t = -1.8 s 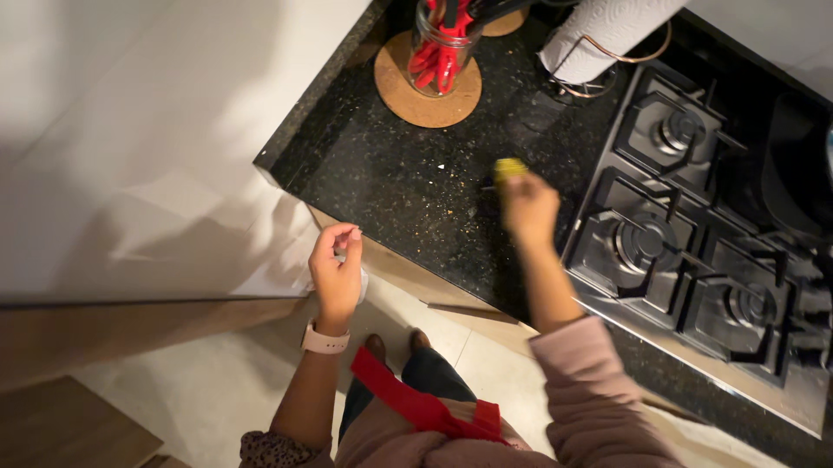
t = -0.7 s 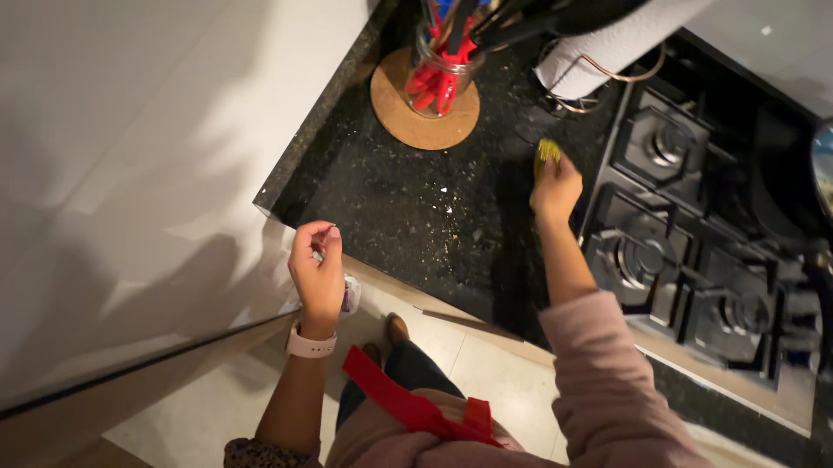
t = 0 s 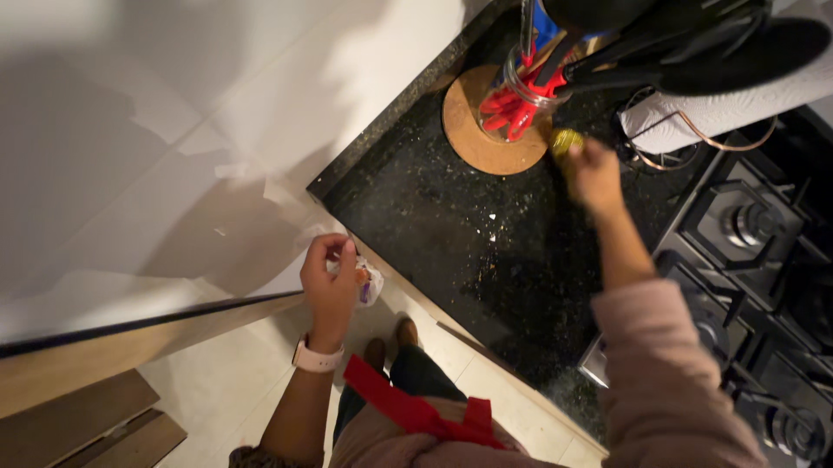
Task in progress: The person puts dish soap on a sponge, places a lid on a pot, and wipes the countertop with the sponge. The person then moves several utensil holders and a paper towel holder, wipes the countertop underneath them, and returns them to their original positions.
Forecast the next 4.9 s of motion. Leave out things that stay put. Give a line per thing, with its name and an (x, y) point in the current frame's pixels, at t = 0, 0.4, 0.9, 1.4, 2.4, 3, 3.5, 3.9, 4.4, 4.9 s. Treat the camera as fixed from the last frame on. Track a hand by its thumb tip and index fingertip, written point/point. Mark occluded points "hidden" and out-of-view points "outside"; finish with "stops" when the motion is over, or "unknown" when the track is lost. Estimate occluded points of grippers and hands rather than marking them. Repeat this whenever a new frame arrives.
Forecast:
yellow sponge: (566, 148) (503, 218) (472, 247) (405, 232) (419, 252) (375, 206) stops
glass jar of black and red utensils: (525, 91) (525, 91) (525, 91) (525, 91) (525, 91) (525, 91) (533, 74) (527, 74) (537, 78) (549, 217)
round cork coaster: (496, 124) (496, 124) (496, 124) (496, 124) (496, 124) (496, 124) (496, 124) (496, 124) (500, 157) (617, 307)
left hand: (348, 244)/(348, 244) (379, 224)/(377, 222) (356, 226)/(354, 223) (313, 234)/(312, 233) (351, 227)/(349, 226) (445, 154)/(431, 136) (545, 122)/(503, 50) (547, 128)/(505, 30) (561, 123)/(520, 21) (553, 265)/(552, 166)
right hand: (563, 150)/(560, 153) (506, 214)/(504, 215) (485, 234)/(484, 227) (411, 233)/(407, 230) (424, 251)/(428, 246) (481, 161)/(500, 148) (500, 129)/(541, 77) (553, 134)/(563, 120) (529, 141)/(532, 137) (639, 306)/(659, 303)

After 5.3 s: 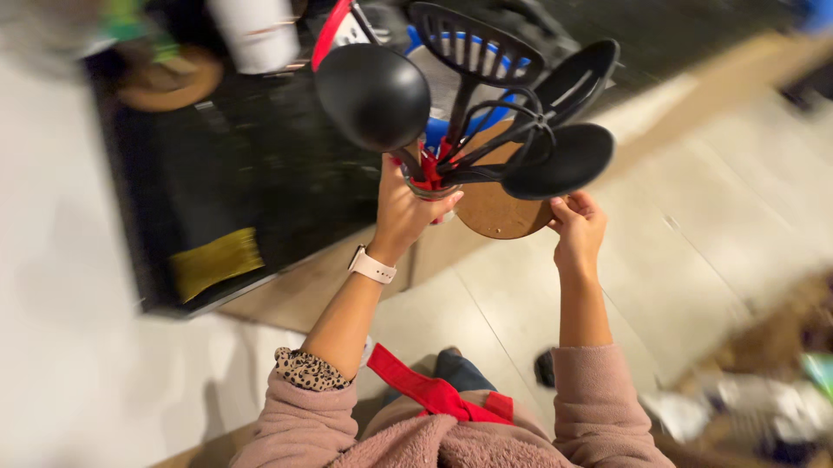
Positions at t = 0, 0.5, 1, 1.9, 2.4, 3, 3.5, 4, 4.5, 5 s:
glass jar of black and red utensils: (431, 166) (788, 313) outside outside outside outside stops
round cork coaster: (505, 198) (778, 386) outside outside outside outside stops
left hand: (471, 196)/(430, 150) (806, 373)/(774, 290) outside outside outside outside (647, 362)/(637, 340) (475, 242)/(446, 226) (309, 158)/(270, 167) (211, 78)/(153, 90)
right hand: (549, 200)/(556, 190) (802, 417)/(821, 410) outside outside outside outside (703, 371)/(704, 370) (536, 236)/(535, 231) (368, 156)/(362, 148) (256, 101)/(252, 93)

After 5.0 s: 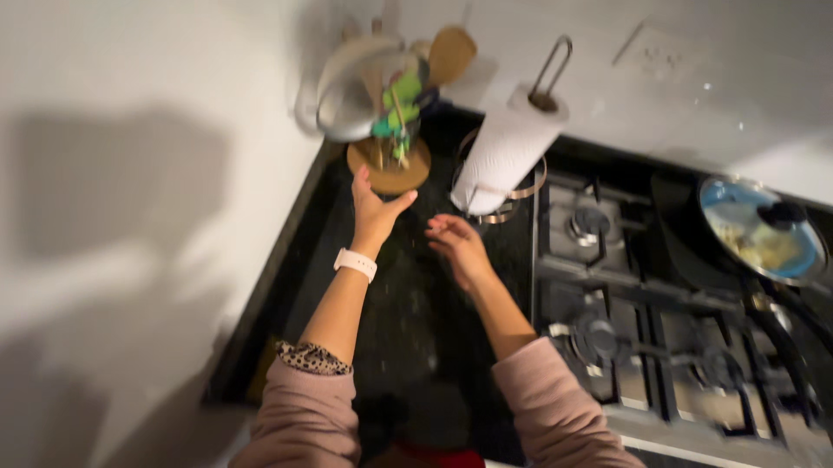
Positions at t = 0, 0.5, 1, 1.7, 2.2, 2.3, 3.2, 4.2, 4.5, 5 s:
glass jar of wooden utensils and strainer: (394, 120) (400, 138) (403, 131) (453, 221) outside outside outside hidden hidden hidden
round cork coaster: (388, 162) (388, 162) (401, 170) (440, 266) outside outside outside outside hidden hidden
left hand: (416, 196)/(365, 170) (416, 154)/(391, 135) (419, 147)/(397, 120) (489, 244)/(456, 196) outside outside unknown
right hand: (434, 231)/(436, 218) (416, 182)/(421, 190) (406, 182)/(421, 185) (461, 276)/(485, 249) outside outside outside outside outside outside

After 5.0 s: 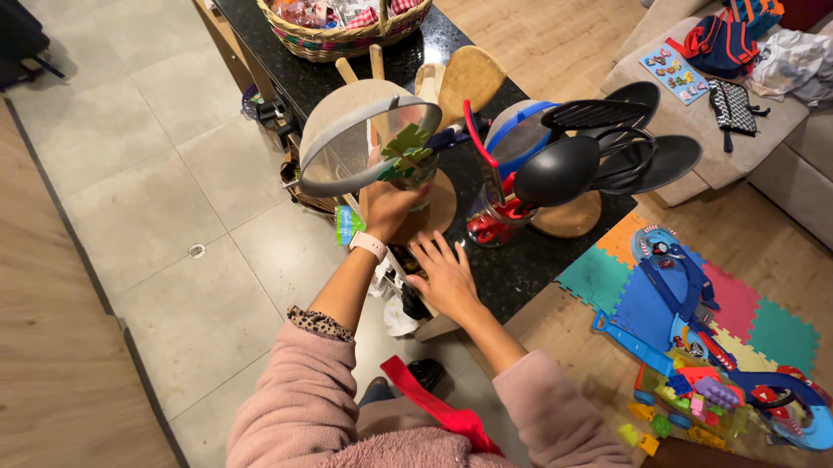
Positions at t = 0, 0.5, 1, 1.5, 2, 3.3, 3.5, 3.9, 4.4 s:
glass jar of wooden utensils and strainer: (411, 162) (414, 170) (409, 173) (410, 160) (431, 140) hidden hidden hidden hidden
round cork coaster: (423, 205) (427, 199) (426, 201) (419, 192) (415, 181) hidden hidden hidden hidden
left hand: (435, 175)/(404, 155) (436, 192)/(408, 166) (437, 191)/(403, 158) (438, 200)/(376, 162) (322, 361)/(311, 339) outside unknown
right hand: (408, 274)/(410, 242) (414, 271)/(417, 233) (415, 274)/(416, 235) (415, 276)/(417, 227) (421, 262)/(429, 216) outside unknown

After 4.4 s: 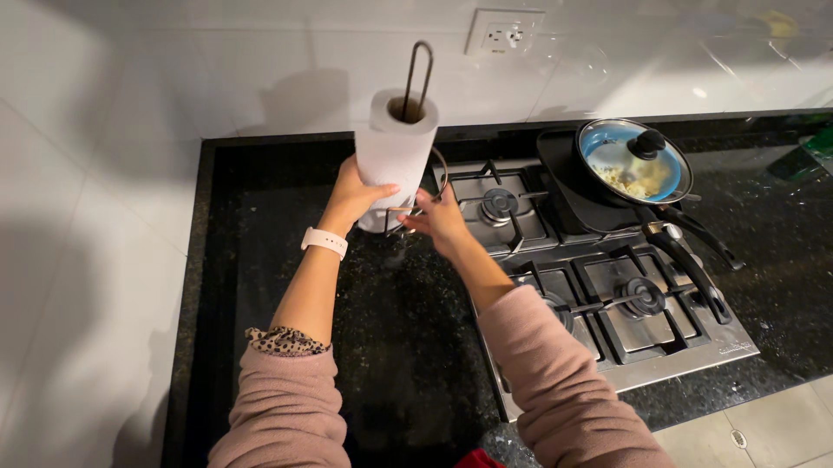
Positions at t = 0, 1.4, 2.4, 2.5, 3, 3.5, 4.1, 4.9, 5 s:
yellow sponge: outside outside outside outside outside (438, 360) (379, 441) (409, 369) (413, 349)
wire paper towel holder with roll: (393, 162) (531, 150) (515, 203) stops
left hand: (409, 190)/(381, 154) (522, 165)/(488, 151) (429, 323)/(417, 297) (366, 368)/(359, 345) outside outside (219, 467)/(204, 460) (220, 467)/(199, 459) (220, 465)/(195, 459)
right hand: (417, 197)/(441, 183) (550, 170)/(557, 157) (441, 282)/(448, 252) (390, 341)/(389, 307) outside/(289, 443) (450, 390)/(452, 359) outside/(368, 442) (393, 401)/(392, 363) (405, 379)/(401, 341)

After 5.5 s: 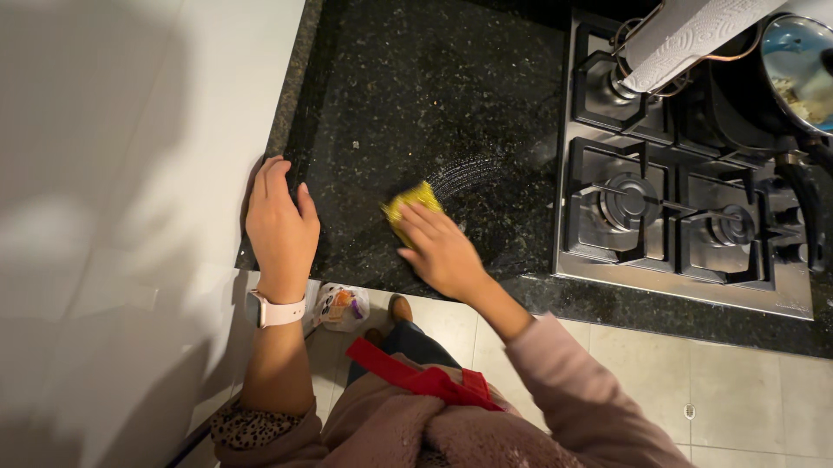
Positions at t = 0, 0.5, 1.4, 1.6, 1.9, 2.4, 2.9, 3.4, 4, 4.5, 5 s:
yellow sponge: (414, 212) (475, 135) (382, 110) (322, 186) (439, 207) (464, 237) (537, 227) (491, 157) (402, 127) (530, 133) (477, 95)
left hand: (303, 186)/(291, 167) (287, 188)/(288, 169) (282, 193)/(288, 172) (283, 194)/(288, 174) (289, 191)/(292, 172) (302, 185)/(296, 167) (309, 190)/(302, 169) (309, 190)/(302, 173) (309, 188)/(301, 170) (320, 184)/(306, 168) (315, 182)/(305, 165)
right hand: (401, 251)/(402, 218) (452, 160)/(457, 132) (370, 143)/(365, 112) (322, 230)/(310, 203) (431, 247)/(421, 227) (451, 271)/(449, 237) (498, 254)/(507, 222) (464, 189)/(472, 157) (393, 171)/(391, 137) (500, 156)/(510, 123) (465, 125)/(466, 93)

